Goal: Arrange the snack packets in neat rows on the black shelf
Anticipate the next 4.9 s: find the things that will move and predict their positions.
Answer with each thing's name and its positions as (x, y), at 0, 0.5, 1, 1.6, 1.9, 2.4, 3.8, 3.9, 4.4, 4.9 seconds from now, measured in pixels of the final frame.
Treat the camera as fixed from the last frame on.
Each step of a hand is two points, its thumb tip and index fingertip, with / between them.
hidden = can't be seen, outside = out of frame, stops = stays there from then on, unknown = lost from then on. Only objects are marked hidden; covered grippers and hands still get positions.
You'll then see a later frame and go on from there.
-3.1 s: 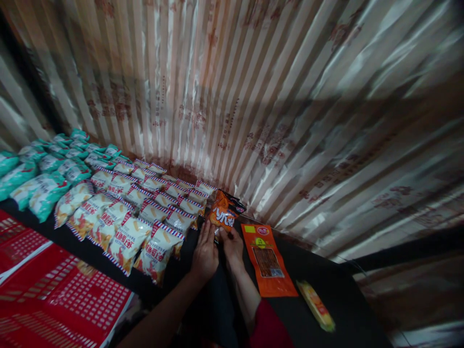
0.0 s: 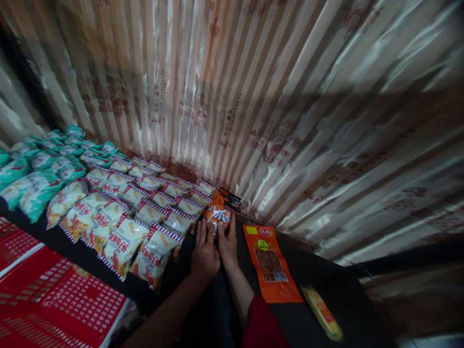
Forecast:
left hand: (211, 247)/(213, 224) (211, 246)/(213, 225) (210, 246)/(212, 226) (211, 246)/(213, 225) (210, 244)/(209, 223) (211, 244)/(209, 224) (211, 248)/(218, 224) (211, 247)/(218, 224) (225, 270)/(230, 251) outside
right hand: (222, 224)/(232, 213) (221, 224)/(226, 214) (226, 226)/(222, 219) (226, 229)/(227, 220) (228, 229)/(225, 222) (230, 225)/(233, 217) (225, 227)/(225, 217) (225, 228)/(227, 218) (231, 264)/(227, 249) outside/(220, 338)

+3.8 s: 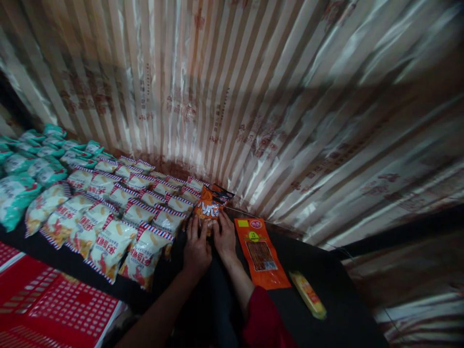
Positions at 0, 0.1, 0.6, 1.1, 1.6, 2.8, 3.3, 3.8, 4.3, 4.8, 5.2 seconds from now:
left hand: (203, 242)/(208, 219) (203, 242)/(208, 219) (216, 262)/(221, 244) outside/(230, 342) outside outside outside outside outside outside (228, 346)/(220, 334)
right hand: (216, 221)/(216, 211) (216, 222)/(218, 212) (222, 256)/(218, 243) outside/(213, 327) outside outside outside outside outside outside outside

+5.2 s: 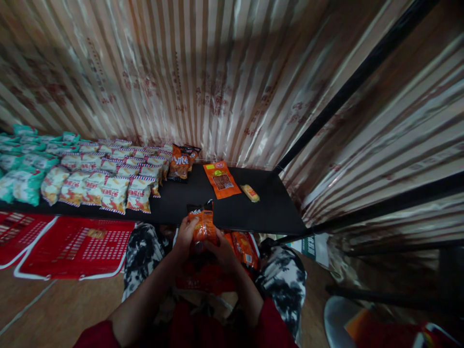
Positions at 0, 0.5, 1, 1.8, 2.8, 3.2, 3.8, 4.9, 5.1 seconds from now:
orange snack bag with white lettering: (203, 226) (201, 222) (202, 222) (196, 223) (198, 228) (201, 231) (205, 229) (194, 209) (194, 204)
left hand: (198, 215)/(197, 217) (195, 220)/(191, 216) (192, 221)/(191, 216) (192, 224)/(194, 225) (204, 236)/(200, 227) (205, 246)/(204, 232) (202, 239)/(203, 231) (196, 208)/(193, 206) (195, 206)/(195, 202)
right hand: (205, 241)/(207, 224) (204, 240)/(208, 222) (202, 240)/(207, 222) (192, 247)/(198, 224) (210, 223)/(209, 214) (212, 215)/(210, 219) (212, 206)/(210, 205) (194, 234)/(205, 210) (194, 224)/(203, 208)

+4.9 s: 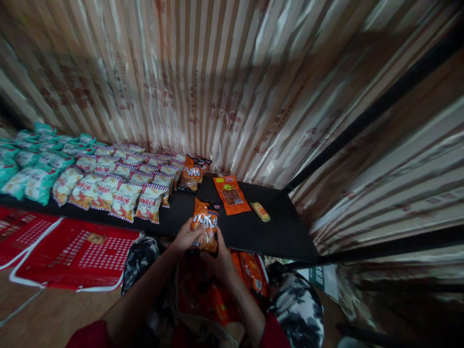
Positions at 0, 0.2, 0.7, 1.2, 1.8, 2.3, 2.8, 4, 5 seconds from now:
orange snack bag with white lettering: (205, 224) (205, 219) (204, 207) (199, 193) (193, 183) (189, 180) stops
left hand: (208, 224)/(204, 221) (208, 222)/(206, 217) (205, 211)/(205, 205) (195, 200)/(191, 192) (193, 199)/(187, 188) stops
right hand: (204, 253)/(215, 227) (205, 241)/(213, 223) (204, 218)/(207, 211) (196, 203)/(201, 197) (192, 194)/(196, 190) (188, 188)/(193, 184) (188, 188)/(191, 183) (191, 191)/(197, 182) (193, 196)/(197, 186)

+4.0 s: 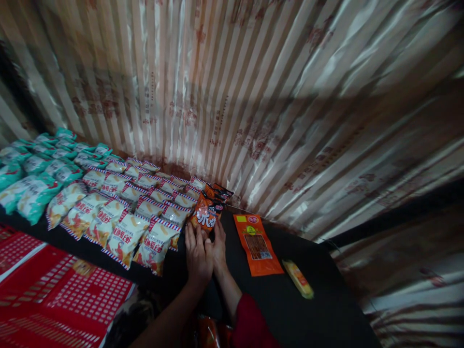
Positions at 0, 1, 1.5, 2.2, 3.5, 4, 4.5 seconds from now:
left hand: (205, 240)/(199, 226) (208, 242)/(200, 227) (211, 256)/(206, 240) (221, 347)/(228, 322) outside unknown
right hand: (205, 232)/(214, 220) (207, 238)/(212, 224) (211, 250)/(215, 234) (224, 321)/(213, 296) outside outside outside

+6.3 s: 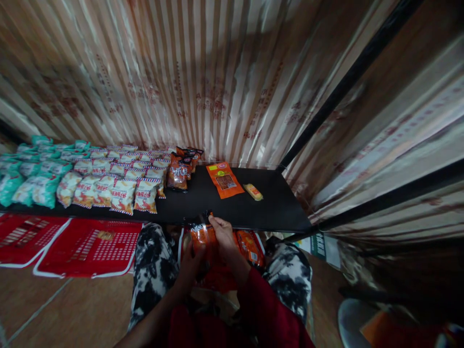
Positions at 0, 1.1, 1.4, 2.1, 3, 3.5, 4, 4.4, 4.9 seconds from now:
orange snack bag with white lettering: (202, 233) (196, 223) (196, 222) (195, 223) (190, 221) (188, 220) (190, 223) (190, 218) (192, 206)
left hand: (203, 243)/(199, 235) (192, 223)/(193, 224) (190, 223)/(192, 224) (188, 228)/(188, 225) (189, 226)/(191, 227) unknown
right hand: (209, 216)/(207, 223) (205, 239)/(204, 225) unknown

